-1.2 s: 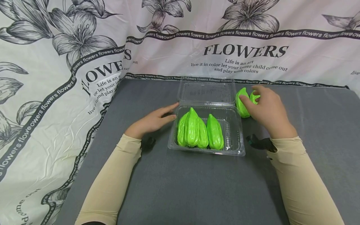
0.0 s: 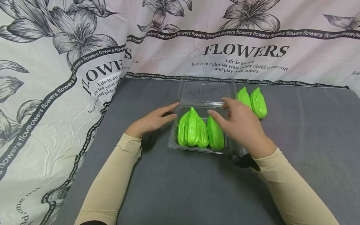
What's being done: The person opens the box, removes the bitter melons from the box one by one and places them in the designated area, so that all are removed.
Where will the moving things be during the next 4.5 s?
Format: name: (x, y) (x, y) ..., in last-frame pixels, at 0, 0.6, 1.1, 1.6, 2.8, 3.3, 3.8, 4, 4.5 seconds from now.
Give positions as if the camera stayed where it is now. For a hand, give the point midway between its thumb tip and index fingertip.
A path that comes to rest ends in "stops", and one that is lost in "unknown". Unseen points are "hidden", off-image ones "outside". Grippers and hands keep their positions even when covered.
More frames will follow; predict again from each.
green bitter melon: (192, 127) (192, 127) (192, 127) (192, 126) (210, 107) (234, 96) (248, 92) (253, 89) (268, 88)
right hand: (218, 105) (203, 116) (195, 122) (197, 123) (217, 105) (237, 93) (252, 86) (260, 83) (277, 81)

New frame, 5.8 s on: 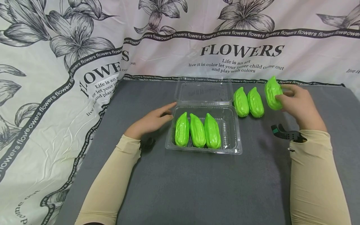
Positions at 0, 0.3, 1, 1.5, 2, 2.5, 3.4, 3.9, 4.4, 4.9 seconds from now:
green bitter melon: (273, 93) (273, 96) (269, 100) stops
right hand: (283, 89) (282, 92) (278, 97) (277, 96) (276, 96) (277, 97) (277, 96) (277, 92) (275, 88) (262, 90)

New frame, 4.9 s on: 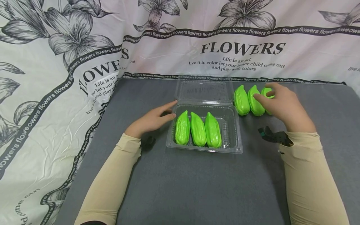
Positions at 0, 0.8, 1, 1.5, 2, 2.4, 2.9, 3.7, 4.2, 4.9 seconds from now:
right hand: (263, 88) (244, 98) (240, 100) (227, 107) (216, 116) (212, 121) (211, 126) (216, 136) (216, 135) (217, 133)

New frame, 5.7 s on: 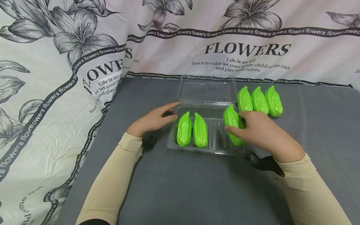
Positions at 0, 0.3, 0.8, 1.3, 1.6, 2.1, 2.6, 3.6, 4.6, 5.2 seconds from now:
green bitter melon: (233, 125) (245, 127) (254, 129) (254, 132) (251, 134) stops
right hand: (237, 130) (245, 130) (256, 131) (255, 134) (252, 136) (253, 138) (253, 136) (254, 134) (247, 119) (222, 129)

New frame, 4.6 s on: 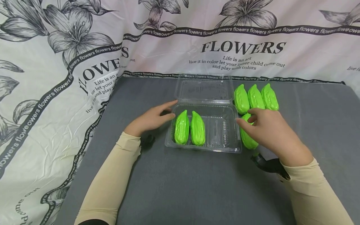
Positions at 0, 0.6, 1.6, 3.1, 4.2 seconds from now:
green bitter melon: (197, 129) (197, 129) (197, 128) (200, 128) (210, 122)
right hand: (243, 117) (220, 127) (198, 123) (205, 133) (214, 125)

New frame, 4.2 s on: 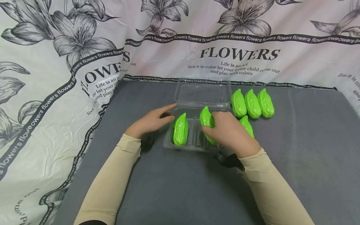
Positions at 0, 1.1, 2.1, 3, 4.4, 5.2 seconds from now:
green bitter melon: (208, 124) (235, 126) (264, 125) hidden (260, 132) (260, 133)
right hand: (212, 127) (238, 127) (266, 124) unknown

